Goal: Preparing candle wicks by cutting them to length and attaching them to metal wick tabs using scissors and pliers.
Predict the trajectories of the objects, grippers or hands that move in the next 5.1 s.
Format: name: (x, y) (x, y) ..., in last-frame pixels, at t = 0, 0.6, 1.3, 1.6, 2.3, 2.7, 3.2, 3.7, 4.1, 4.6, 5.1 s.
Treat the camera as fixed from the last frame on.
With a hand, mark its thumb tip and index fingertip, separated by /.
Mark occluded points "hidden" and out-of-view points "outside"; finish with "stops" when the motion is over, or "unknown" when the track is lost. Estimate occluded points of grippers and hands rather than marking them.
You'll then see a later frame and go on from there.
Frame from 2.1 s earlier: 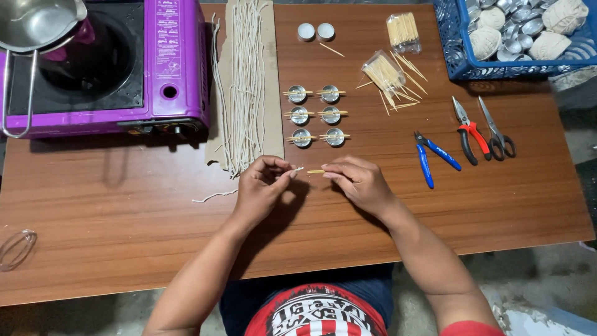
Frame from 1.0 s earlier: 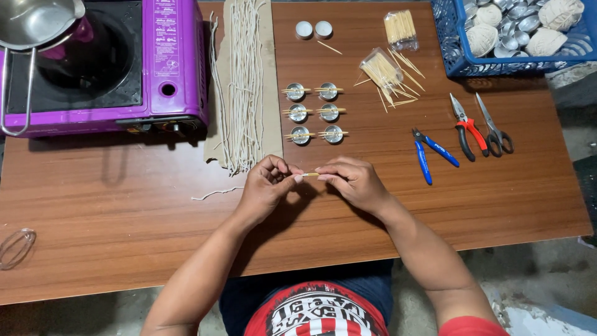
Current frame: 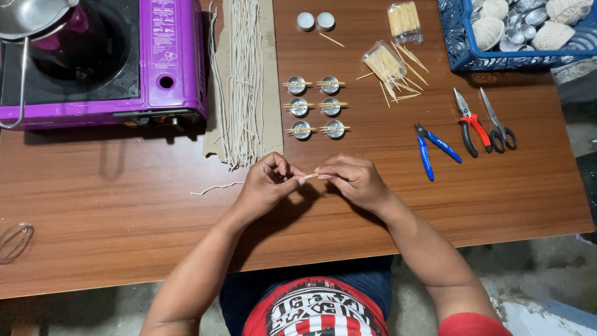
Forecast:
pair of wooden toothpicks: (312, 176) (310, 180) (313, 189) (313, 187) (311, 192) (311, 176) stops
short white wick piece: (302, 179) (302, 183) (303, 191) (303, 188) (306, 192) (310, 178) (305, 179) (307, 182) stops
left hand: (308, 181)/(286, 174) (305, 184)/(285, 175) (305, 193)/(287, 182) (304, 190)/(286, 181) (303, 194)/(283, 181) (297, 183)/(300, 175) (302, 183)/(300, 179) (303, 185)/(301, 181) stops
right hand: (320, 175)/(316, 173) (318, 179)/(311, 178) (319, 186)/(317, 184) (320, 186)/(321, 189) (314, 193)/(315, 193) (325, 175)/(325, 175) (321, 181)/(320, 178) stops

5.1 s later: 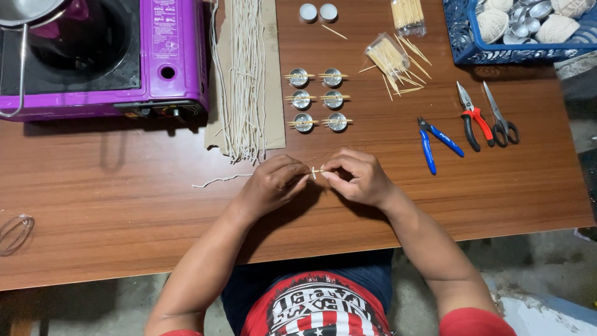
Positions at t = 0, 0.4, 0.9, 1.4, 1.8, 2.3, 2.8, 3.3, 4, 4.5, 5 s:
short white wick piece: (313, 173) (315, 173) (312, 172) (313, 172) (313, 173) (317, 172) (311, 168) (314, 170) (312, 167) (319, 160) (318, 160)
left hand: (310, 175)/(308, 172) (312, 177)/(310, 173) (311, 176)/(308, 171) (310, 175)/(308, 173) (310, 176)/(308, 173) (314, 176)/(312, 172) (308, 172)/(306, 169) (310, 174)/(308, 170) (309, 170)/(308, 167) (305, 167)/(309, 150) (301, 165)/(308, 163)
right hand: (322, 174)/(323, 171) (319, 174)/(316, 171) (323, 170)/(321, 168) (325, 170)/(321, 169) (322, 170)/(319, 169) (321, 172)/(319, 170) (327, 167)/(326, 163) (324, 170)/(319, 167) (331, 162)/(329, 160) (339, 162)/(336, 162) (337, 160)/(335, 161)

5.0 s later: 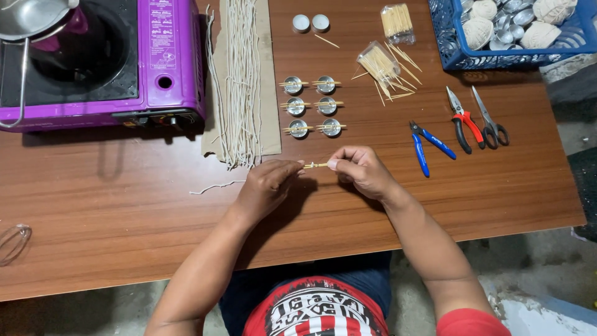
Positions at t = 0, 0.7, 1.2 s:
right hand: (332, 165)/(330, 166) (332, 163)/(329, 163) (358, 152)/(354, 144)

